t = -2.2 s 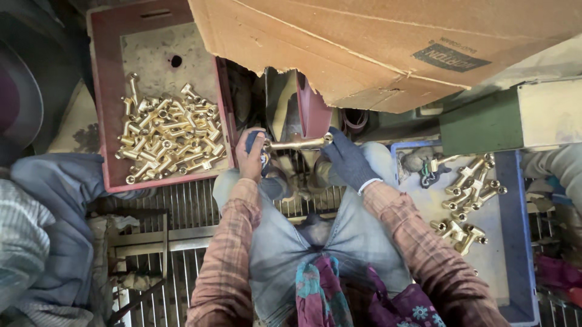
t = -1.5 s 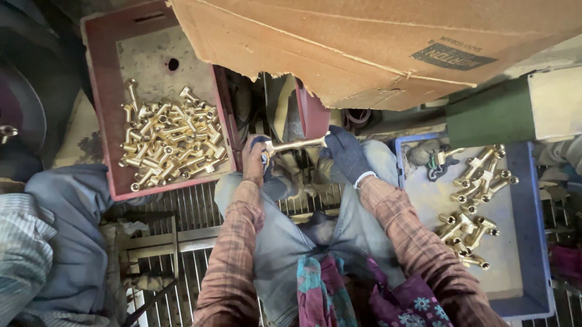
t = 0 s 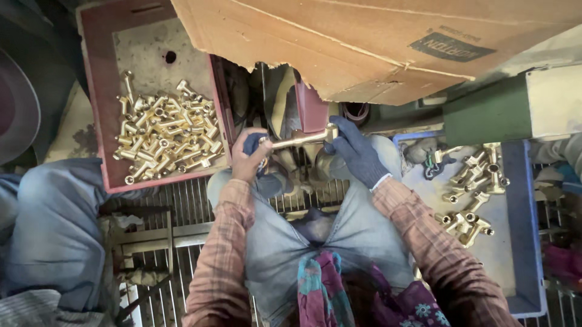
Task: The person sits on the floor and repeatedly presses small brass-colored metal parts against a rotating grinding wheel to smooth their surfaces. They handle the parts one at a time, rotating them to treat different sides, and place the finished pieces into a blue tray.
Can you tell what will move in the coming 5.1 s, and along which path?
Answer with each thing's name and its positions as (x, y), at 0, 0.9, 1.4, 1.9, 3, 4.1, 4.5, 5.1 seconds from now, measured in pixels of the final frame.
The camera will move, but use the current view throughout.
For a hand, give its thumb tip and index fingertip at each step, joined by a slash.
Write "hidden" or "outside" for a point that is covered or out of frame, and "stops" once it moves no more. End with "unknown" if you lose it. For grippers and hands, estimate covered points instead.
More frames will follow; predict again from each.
brass T-shaped pipe fitting: (299, 141) (298, 147) (328, 151) (327, 136) (323, 132) (324, 132) (320, 129) (317, 161)
dark blue cloth pad: (255, 147) (258, 164) (288, 164) (294, 153) (297, 152) (293, 150) (292, 149) (271, 166)
left hand: (271, 143)/(264, 134) (264, 145)/(269, 146) (281, 142)/(293, 142) (283, 127)/(288, 133) (286, 127)/(291, 130) (282, 125)/(288, 129) (281, 126)/(290, 132) (279, 159)/(276, 148)
right hand: (338, 143)/(333, 124) (336, 134)/(331, 146) (352, 149)/(351, 141) (347, 134)/(349, 123) (343, 119)/(345, 133) (342, 128)/(346, 120) (339, 120)/(340, 129) (352, 164)/(346, 147)

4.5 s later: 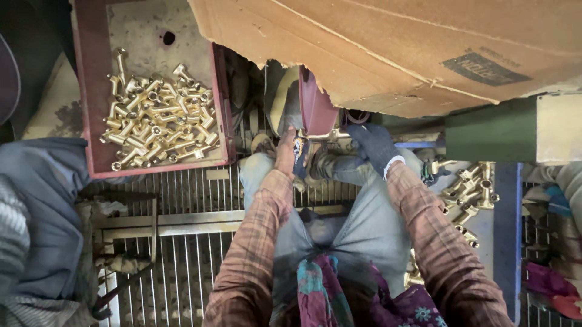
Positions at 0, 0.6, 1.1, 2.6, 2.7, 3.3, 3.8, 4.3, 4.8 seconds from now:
brass T-shaped pipe fitting: (331, 135) (328, 170) (304, 143) (303, 134) (302, 133) (303, 155) (301, 139) (300, 135) (331, 211)
dark blue cloth pad: (299, 153) (280, 171) (262, 144) (269, 152) (269, 151) (258, 158) (260, 141) (266, 153) (281, 211)
left hand: (291, 129)/(299, 135) (289, 165)/(286, 154) (268, 131)/(268, 128) (271, 117)/(275, 131) (270, 118)/(273, 133) (269, 151)/(267, 144) (272, 127)/(271, 124) (269, 128)/(275, 129) (282, 199)/(291, 194)
right hand: (352, 129)/(351, 138) (363, 177)/(357, 158) (338, 144)/(340, 124) (340, 126)/(331, 129) (340, 127)/(332, 130) (345, 158)/(337, 147) (338, 139)/(335, 127) (338, 122)/(332, 137) (331, 196)/(320, 194)

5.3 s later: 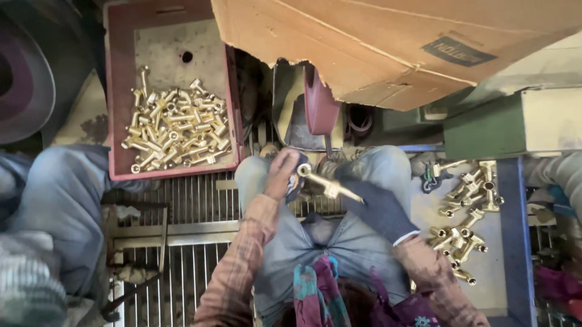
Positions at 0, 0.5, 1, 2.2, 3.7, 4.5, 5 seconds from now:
brass T-shaped pipe fitting: (331, 186) (336, 130) (338, 124) (341, 134) (308, 123) (305, 119) (304, 120)
dark blue cloth pad: (295, 177) (298, 144) (306, 141) (301, 145) (268, 124) (273, 134) (274, 139)
left hand: (295, 153)/(299, 156) (294, 121)/(299, 126) (298, 120)/(301, 123) (295, 123)/(298, 125) (277, 113)/(276, 111) (275, 116)/(279, 116) (274, 117)/(278, 124)
right hand: (346, 203)/(347, 187) (358, 130)/(361, 113) (355, 116)/(355, 116) (360, 136)/(366, 120) (339, 122)/(335, 107) (336, 110)/(330, 113) (331, 114)/(327, 115)

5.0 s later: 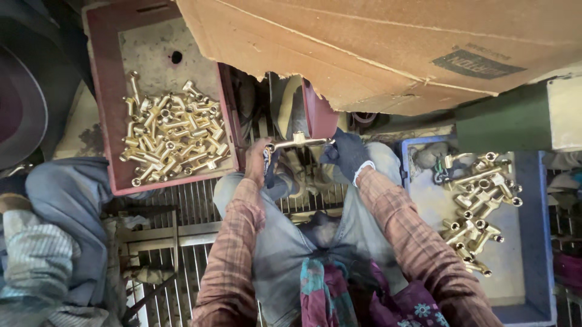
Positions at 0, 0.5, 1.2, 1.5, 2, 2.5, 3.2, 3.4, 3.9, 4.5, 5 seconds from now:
brass T-shaped pipe fitting: (299, 142) (305, 155) (301, 141) (305, 150) (331, 164) (334, 141) (328, 140) (327, 139) (331, 152) (323, 138) (326, 142)
dark blue cloth pad: (269, 161) (261, 159) (269, 162) (272, 171) (285, 181) (301, 156) (302, 159) (300, 158) (294, 171) (295, 154) (290, 162)
left hand: (267, 139)/(272, 144) (268, 148)/(270, 142) (270, 136)/(275, 133) (272, 144)/(278, 152) (278, 155)/(291, 153) (291, 132)/(295, 136) (293, 132)/(298, 137) (292, 134)/(301, 141) (284, 144)/(290, 148) (283, 128)/(293, 134) (295, 143)/(296, 145)
right hand: (327, 137)/(323, 137) (340, 153)/(338, 135) (333, 132)/(328, 134) (334, 139)/(332, 141) (361, 159)/(360, 155) (356, 138)/(358, 127) (351, 127)/(352, 137) (351, 127)/(352, 139) (355, 153)/(357, 141) (346, 131)/(346, 130) (353, 130)/(349, 135)

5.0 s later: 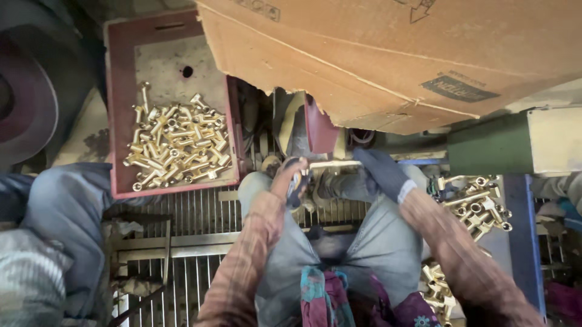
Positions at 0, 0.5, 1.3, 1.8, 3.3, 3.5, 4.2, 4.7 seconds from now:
brass T-shaped pipe fitting: (333, 164) (312, 165) (306, 156) (305, 157) (310, 158) (297, 166) (177, 128) (177, 128)
dark blue cloth pad: (296, 182) (269, 170) (270, 167) (274, 174) (278, 178) (255, 159) (248, 187) (267, 188)
left hand: (302, 163)/(302, 165) (285, 167)/(278, 156) (278, 145)/(281, 151) (273, 147)/(280, 161) (282, 150)/(285, 155) (270, 156)/(268, 150) (264, 181)/(256, 175) (284, 184)/(269, 177)
right hand: (360, 154)/(355, 158) (347, 167)/(344, 147) (337, 149)/(331, 151) (332, 162)/(331, 152) (338, 147)/(330, 154) (341, 175)/(333, 181) (444, 265)/(441, 253) (540, 275)/(547, 256)

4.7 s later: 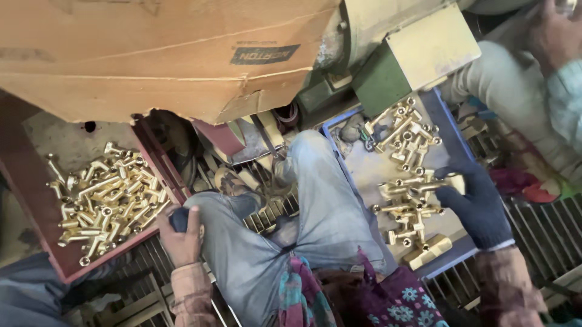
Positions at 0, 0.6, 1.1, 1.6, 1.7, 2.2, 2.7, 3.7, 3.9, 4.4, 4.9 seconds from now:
brass T-shaped pipe fitting: (431, 185) (258, 182) (247, 164) (250, 158) (249, 157) (247, 154) (246, 154) (247, 157) (245, 152) (247, 160) (219, 184)
dark blue cloth pad: (180, 220) (226, 210) (220, 186) (230, 178) (230, 178) (228, 178) (233, 182) (226, 179) (229, 178) (227, 188) (174, 203)
left hand: (195, 208)/(179, 207) (212, 186)/(224, 186) (206, 170)/(211, 170) (209, 162)/(210, 162) (208, 161)/(208, 161) (208, 161)/(211, 160) (213, 163)/(220, 161) (204, 160)/(212, 160) (206, 159)/(212, 156) (215, 166)/(232, 174) (180, 193)/(176, 186)
right hand: (441, 191)/(442, 171) (280, 177)/(277, 162) (264, 158)/(262, 144) (258, 151)/(259, 138) (258, 150)/(259, 138) (256, 145)/(257, 144) (250, 140)/(259, 148) (258, 150)/(261, 137) (254, 145)/(258, 144) (257, 145)/(261, 153) (249, 173)/(241, 151)

